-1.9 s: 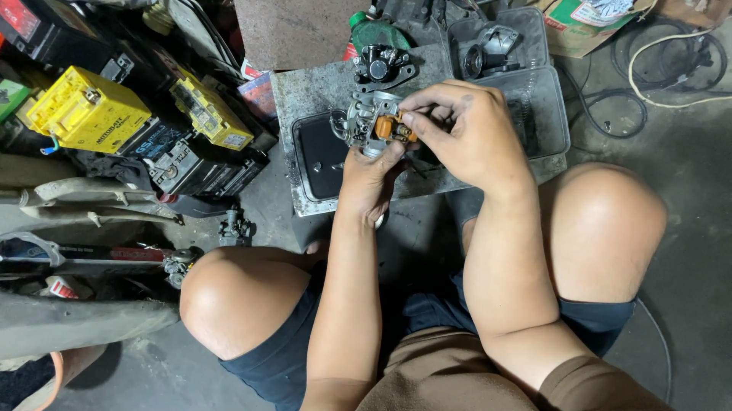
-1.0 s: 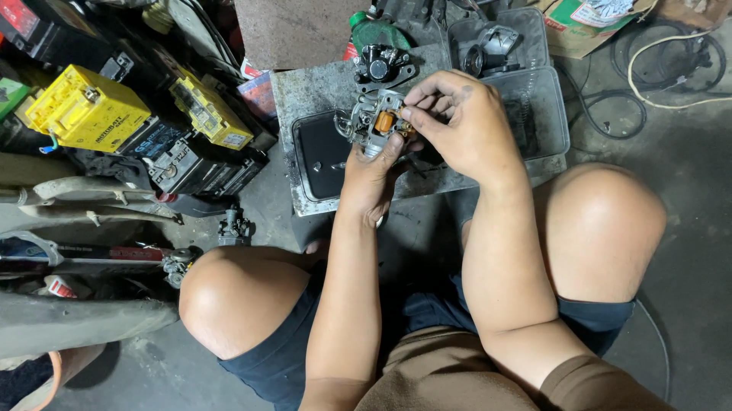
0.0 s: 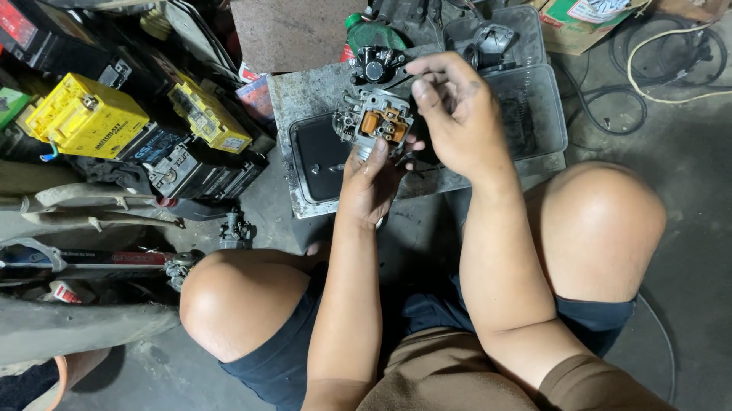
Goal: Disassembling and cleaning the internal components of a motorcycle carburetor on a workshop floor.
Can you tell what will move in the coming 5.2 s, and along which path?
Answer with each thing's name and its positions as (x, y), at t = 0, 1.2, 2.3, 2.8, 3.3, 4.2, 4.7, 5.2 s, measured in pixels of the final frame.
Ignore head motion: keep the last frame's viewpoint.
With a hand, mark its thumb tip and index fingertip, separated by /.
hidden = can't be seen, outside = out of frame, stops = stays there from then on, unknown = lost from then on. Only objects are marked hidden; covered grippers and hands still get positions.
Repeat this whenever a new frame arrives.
silver carburetor with orange float: (377, 121) (374, 126) (373, 124) (365, 123) (358, 123) stops
left hand: (381, 143)/(393, 126) (377, 157)/(388, 134) (379, 151)/(392, 124) (370, 150)/(386, 131) (366, 147)/(374, 126) (370, 151)/(378, 132) (377, 145)/(378, 137) (381, 139)/(374, 146)
right hand: (414, 92)/(409, 70) (481, 104)/(492, 103) (465, 79)/(465, 76) (408, 125)/(410, 121) (400, 125)/(401, 122) (400, 122)/(400, 124) (398, 113)/(394, 123) (393, 111)/(398, 125)

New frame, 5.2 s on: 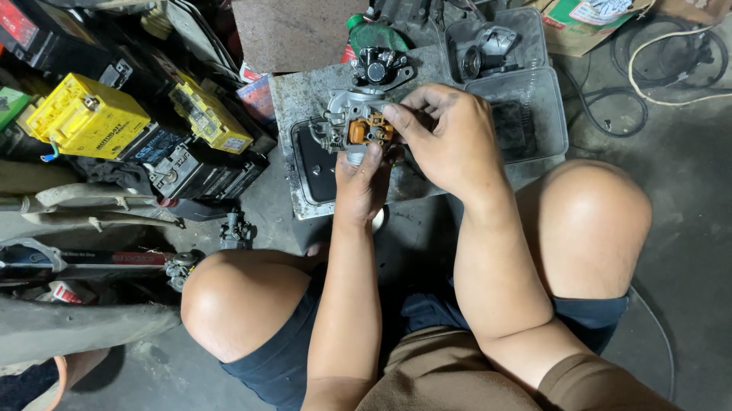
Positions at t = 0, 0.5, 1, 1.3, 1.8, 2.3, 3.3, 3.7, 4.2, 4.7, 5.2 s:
silver carburetor with orange float: (360, 124) (361, 124) (362, 124) (363, 124) (368, 123) (373, 123) (323, 143) (317, 145) (312, 140) (323, 135) (328, 134)
left hand: (382, 139)/(375, 145) (389, 138)/(381, 151) (390, 141)/(386, 155) (378, 152)/(384, 130) (376, 152)/(383, 127) (388, 149)/(396, 152) (307, 139)/(307, 141) (276, 143)/(308, 131) (275, 151)/(300, 124) (279, 136)/(311, 124) (285, 134)/(315, 123)
right hand: (395, 110)/(400, 124) (394, 119)/(399, 122) (397, 123)/(401, 120) (384, 127)/(394, 103) (381, 124)/(381, 94) (390, 116)/(385, 99) (326, 144)/(335, 113) (331, 127)/(332, 109) (422, 105)/(425, 90) (407, 160)/(406, 155) (408, 158)/(409, 143)

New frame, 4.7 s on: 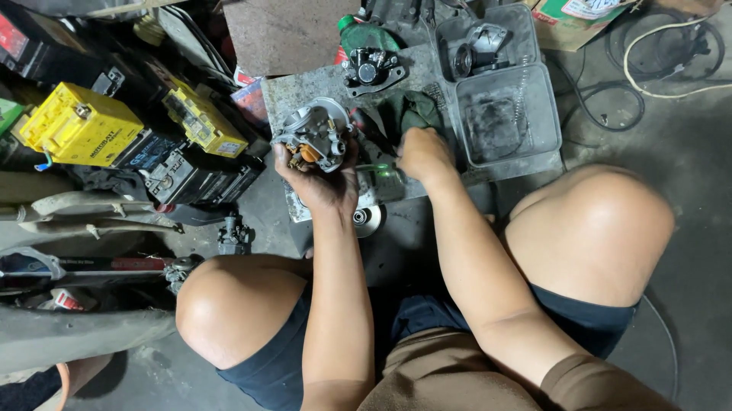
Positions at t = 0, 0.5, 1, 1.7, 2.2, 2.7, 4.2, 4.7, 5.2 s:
silver carburetor with orange float: (315, 137) (319, 135) (323, 136) (320, 137) (331, 134) (330, 133) (333, 134) (345, 132) (364, 128)
small dark metal rod: hidden hidden hidden hidden (369, 122) (403, 120) hidden hidden (416, 113)
left hand: (270, 139)/(302, 126) (276, 137)/(306, 126) (281, 138)/(311, 125) (278, 135)/(309, 126) (293, 126)/(321, 126) (289, 122)/(319, 123) (292, 121)/(320, 126) (314, 111)/(331, 120) (334, 109)/(344, 116)
right hand: (403, 159)/(402, 154) (404, 157)/(404, 141) (394, 156)/(389, 138) (387, 131)/(385, 125) (374, 126)/(368, 112) (394, 133)/(392, 123) (396, 158)/(402, 140) (403, 151)/(403, 135) (411, 120)/(409, 112)

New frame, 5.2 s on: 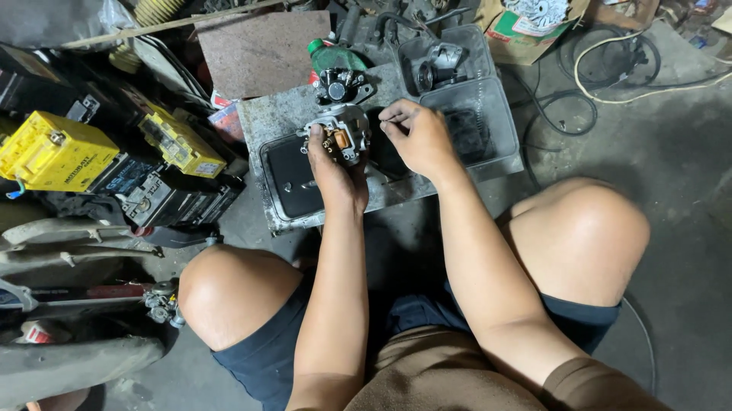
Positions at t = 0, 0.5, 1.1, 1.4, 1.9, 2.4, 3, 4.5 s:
silver carburetor with orange float: (341, 135) (354, 134) (359, 138) (359, 139) (358, 134) (361, 133) (356, 133) (314, 152)
small dark metal rod: (389, 121) (395, 109) (374, 128) (375, 128) (377, 127) (381, 126) hidden hidden
left hand: (311, 117)/(321, 125) (331, 117)/(338, 129) (347, 115)/(331, 142) (350, 125)/(332, 133) (350, 128)/(329, 135) (353, 128)/(331, 137) (350, 129)/(324, 139) (305, 145)/(285, 156)
right hand: (385, 127)/(383, 120) (386, 118)/(381, 107) (372, 133)/(371, 124) (372, 134)/(370, 124) (373, 135)/(373, 124) (377, 131)/(375, 122) (366, 133)/(368, 106) (318, 150)/(320, 128)

